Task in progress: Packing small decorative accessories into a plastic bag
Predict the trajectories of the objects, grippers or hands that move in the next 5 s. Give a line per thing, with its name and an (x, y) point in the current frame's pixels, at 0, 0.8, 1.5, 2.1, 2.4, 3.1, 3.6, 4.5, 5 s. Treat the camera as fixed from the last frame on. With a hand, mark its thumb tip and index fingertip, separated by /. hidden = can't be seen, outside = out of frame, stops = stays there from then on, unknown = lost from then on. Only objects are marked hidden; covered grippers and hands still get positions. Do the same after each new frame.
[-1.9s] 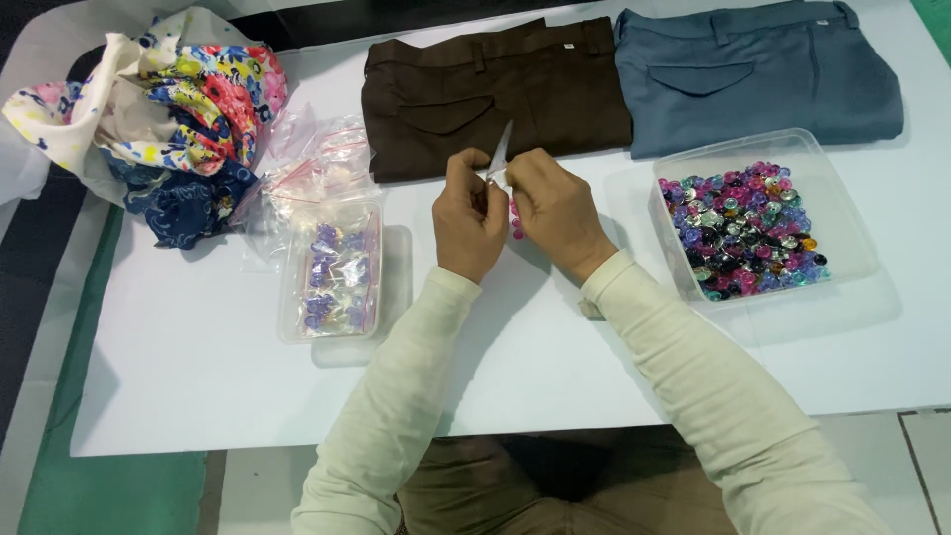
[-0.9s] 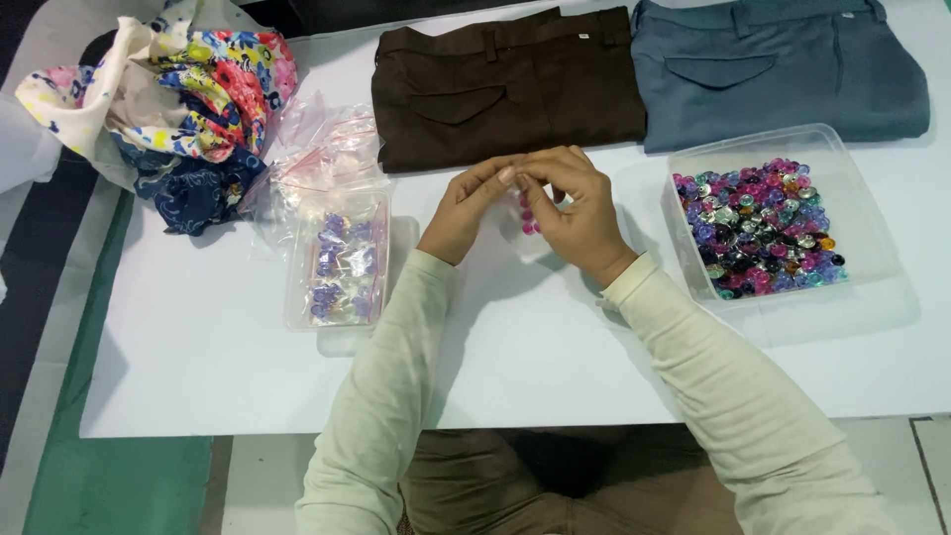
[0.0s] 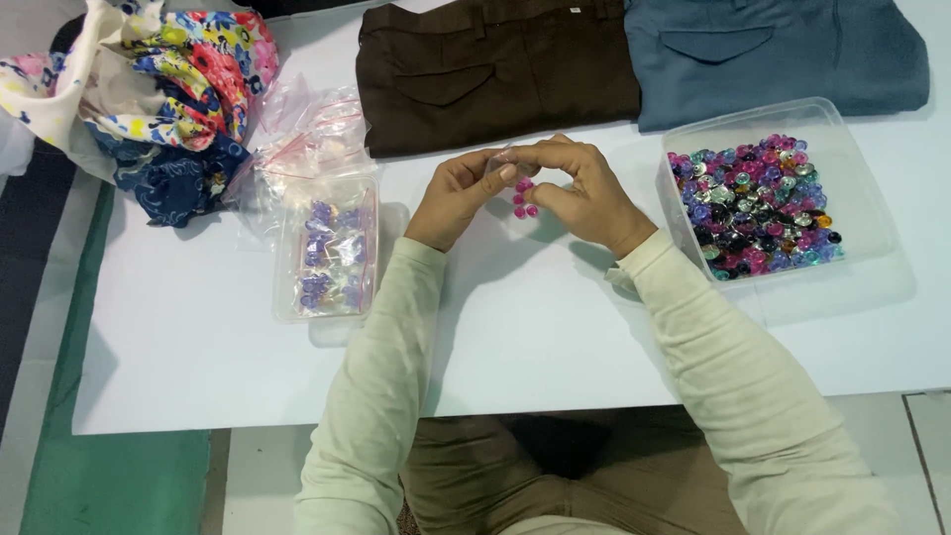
small clear plastic bag: (502, 162) (473, 148) (493, 150) (486, 144) (484, 147) (490, 140) (492, 144) (477, 136) (486, 155)
pink bead: (528, 183) (519, 157) (511, 134) hidden hidden hidden hidden hidden hidden
left hand: (524, 165)/(530, 148) (496, 149)/(479, 120) (525, 172)/(506, 121) (506, 152)/(490, 117) (507, 154)/(489, 120) (508, 152)/(494, 118) (513, 154)/(497, 119) (494, 139)/(479, 110) (513, 157)/(493, 118)
right hand: (525, 195)/(500, 159) (517, 182)/(507, 174) (514, 133)/(512, 124) (546, 193)/(514, 180) (538, 191)/(523, 181) (544, 128)/(529, 120) (532, 213)/(529, 196) (526, 170)/(531, 161) (533, 198)/(528, 197)

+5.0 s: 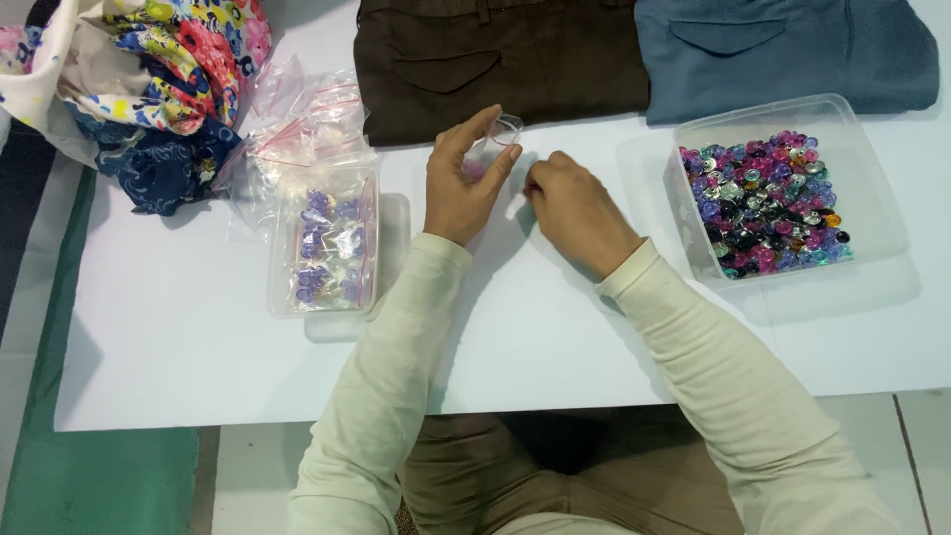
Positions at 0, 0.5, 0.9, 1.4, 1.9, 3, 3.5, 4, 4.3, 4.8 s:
small clear plastic bag: (490, 147) (512, 160) (525, 163) (560, 173) (542, 150) (519, 174) (531, 209) (523, 221) (519, 227) (534, 202)
pair of pink beads: (528, 190) (533, 142) hidden hidden hidden hidden hidden hidden hidden hidden
left hand: (519, 150)/(498, 109) (546, 167)/(532, 120) (538, 165)/(527, 102) (537, 173)/(541, 172) (506, 149)/(511, 160) (500, 174)/(499, 170) (517, 187)/(520, 182) (524, 191)/(524, 189) (521, 194)/(525, 191) (541, 206)/(526, 158)
right hand: (536, 192)/(532, 191) (540, 135)/(532, 119) (557, 166)/(549, 163) (545, 175)/(562, 174) (536, 172)/(542, 127) (545, 175)/(539, 172) (548, 179)/(533, 152) (547, 192)/(549, 191) (542, 194)/(543, 199) (543, 183)/(545, 188)

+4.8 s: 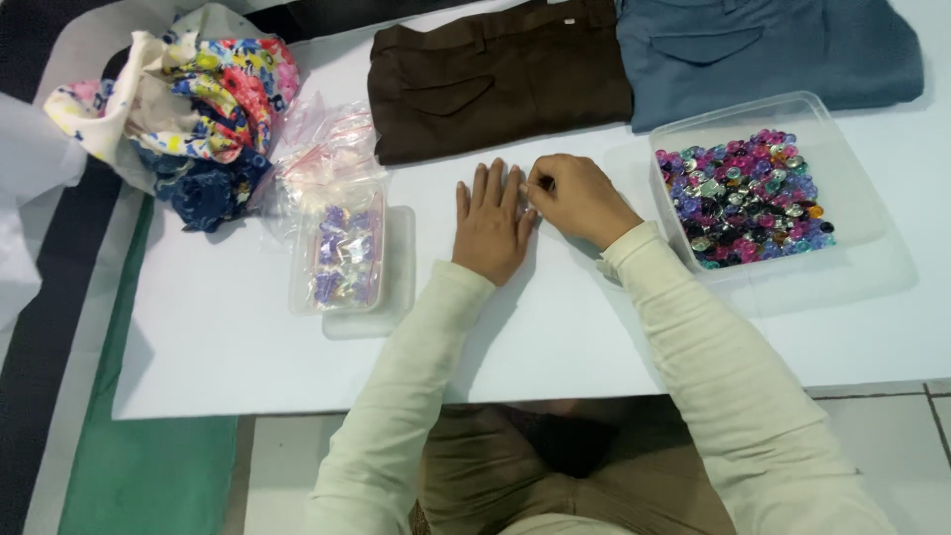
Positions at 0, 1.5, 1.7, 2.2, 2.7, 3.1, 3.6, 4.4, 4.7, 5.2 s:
small clear plastic bag: (525, 208) (438, 181) (364, 191) (333, 209) (340, 210) (326, 219) (342, 219) stops
left hand: (532, 212)/(516, 169) (427, 207)/(399, 169) (346, 202)/(316, 179) (312, 214)/(297, 201) (323, 216)/(311, 210) (328, 243)/(318, 217) (347, 260)/(330, 222) (696, 244)/(723, 203) (750, 219)/(754, 173) (622, 155)/(659, 111)
right hand: (530, 190)/(533, 194) (472, 179)/(476, 183) (389, 197)/(396, 193) (346, 215)/(358, 219) (356, 215)/(368, 220) (332, 241)/(345, 225) (398, 245)/(408, 203) (723, 321)/(745, 242) (721, 340)/(766, 259) (745, 249)/(717, 208)

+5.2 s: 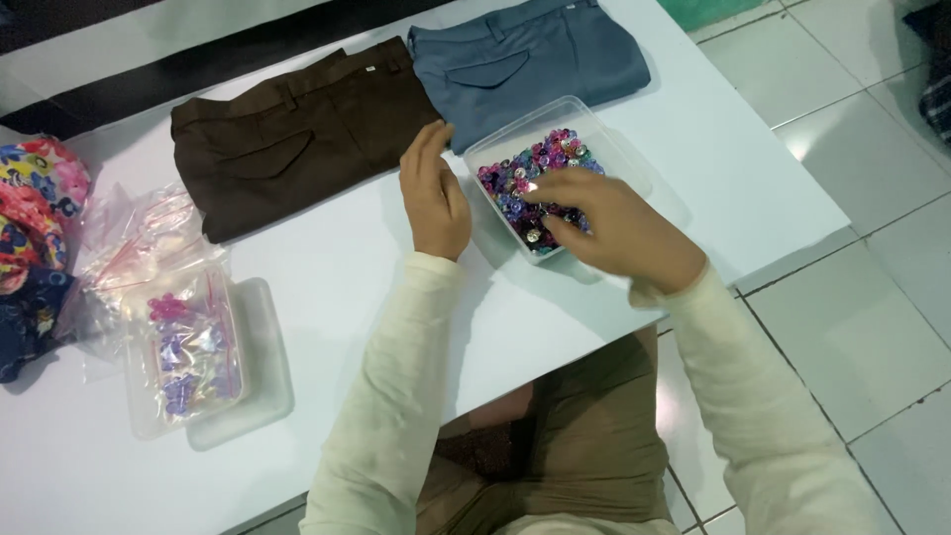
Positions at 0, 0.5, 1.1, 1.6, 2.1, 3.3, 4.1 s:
left hand: (437, 172)/(452, 128) (452, 162)/(459, 129) (476, 163)/(468, 128) (474, 162)/(467, 132) (474, 162)/(466, 131) (544, 174)/(552, 163) (565, 148)/(569, 145)
right hand: (551, 224)/(522, 197) (499, 192)/(488, 163) (520, 219)/(509, 198) (548, 149)/(536, 141) (562, 155)/(540, 134) (582, 146)/(568, 118) (575, 148)/(563, 109)

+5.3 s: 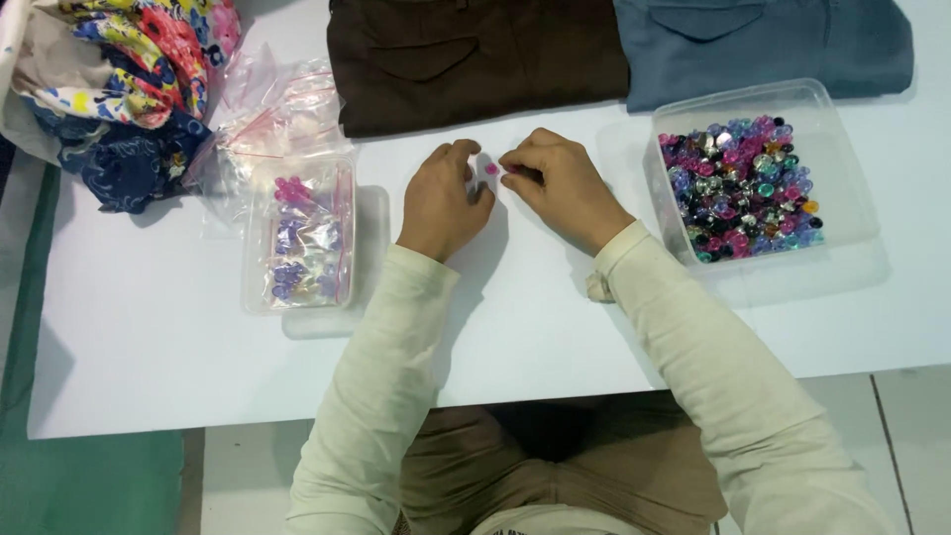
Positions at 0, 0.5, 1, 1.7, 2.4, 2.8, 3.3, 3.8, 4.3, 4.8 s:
left hand: (484, 190)/(475, 153) (484, 174)/(487, 167) (469, 190)/(474, 159) (622, 252)/(631, 232) (676, 194)/(686, 192) (666, 181)/(676, 184) (670, 175)/(692, 156) (710, 178)/(730, 152) (748, 159)/(763, 150) (751, 174)/(760, 177)
right hand: (508, 179)/(501, 166) (510, 175)/(503, 164) (518, 192)/(518, 153) (706, 249)/(694, 228) (781, 239)/(763, 217) (779, 236)/(764, 210) (695, 214)/(703, 193) (763, 165)/(755, 155) (785, 157)/(763, 148) (817, 133)/(807, 112)

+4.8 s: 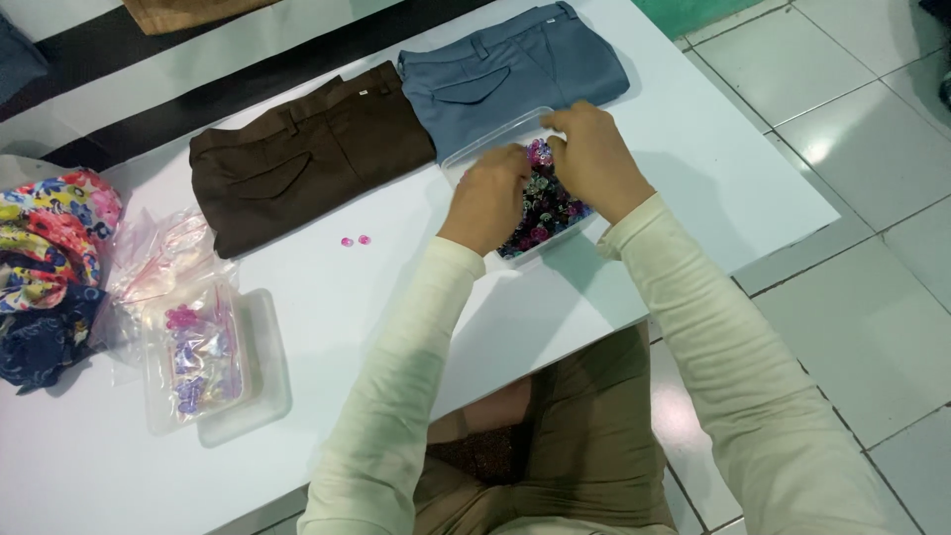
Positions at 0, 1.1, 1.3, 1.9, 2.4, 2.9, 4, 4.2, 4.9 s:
pink bead: hidden hidden (483, 184) (346, 266) (345, 250) hidden (353, 258) stops
pink bead: hidden hidden (493, 185) (377, 263) (348, 248) (350, 243) (351, 250) (351, 250) (357, 257)
left hand: (517, 179)/(527, 178) (497, 190)/(506, 180) (476, 188)/(477, 178) (342, 273)/(342, 265) (345, 257)/(342, 248) (339, 257)/(337, 253) (335, 257)/(341, 233) (333, 262)/(340, 237) (348, 276)/(335, 249)
right hand: (554, 136)/(544, 124) (525, 185)/(519, 178) (502, 198)/(497, 186) (383, 268)/(374, 264) (356, 248)/(349, 245) (356, 246)/(349, 243) (358, 245)/(349, 235) (360, 249)/(348, 237) (371, 259)/(353, 237)

